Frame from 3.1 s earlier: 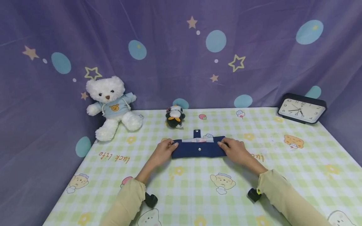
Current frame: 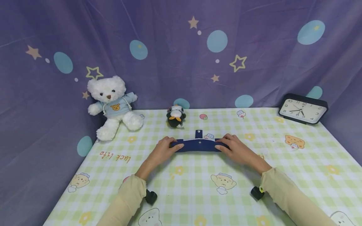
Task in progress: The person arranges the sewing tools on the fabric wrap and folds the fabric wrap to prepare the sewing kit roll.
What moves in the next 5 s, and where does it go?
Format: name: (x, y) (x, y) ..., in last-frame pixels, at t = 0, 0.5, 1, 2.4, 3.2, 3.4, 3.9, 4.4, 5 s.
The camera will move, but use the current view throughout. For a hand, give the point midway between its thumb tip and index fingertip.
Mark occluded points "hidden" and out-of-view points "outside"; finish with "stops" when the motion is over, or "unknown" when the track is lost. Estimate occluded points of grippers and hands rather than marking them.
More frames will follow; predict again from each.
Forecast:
left hand: (177, 144) (177, 145) (177, 145) (177, 146) (177, 147) (177, 147) (179, 144) (190, 144) (190, 145)
right hand: (212, 145) (207, 140) (197, 129) (194, 142) (195, 147) stops

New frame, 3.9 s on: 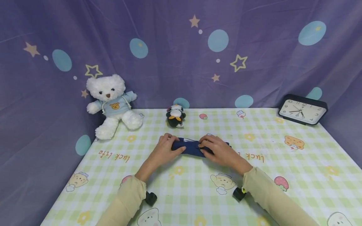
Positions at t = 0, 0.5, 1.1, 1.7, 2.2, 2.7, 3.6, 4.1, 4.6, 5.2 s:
left hand: (179, 144) (190, 144) (190, 144) (189, 145) (189, 145) (189, 144) (169, 147) (172, 143) stops
right hand: (195, 150) (196, 146) (196, 148) (195, 152) (195, 152) (196, 153) (223, 145) (223, 145) stops

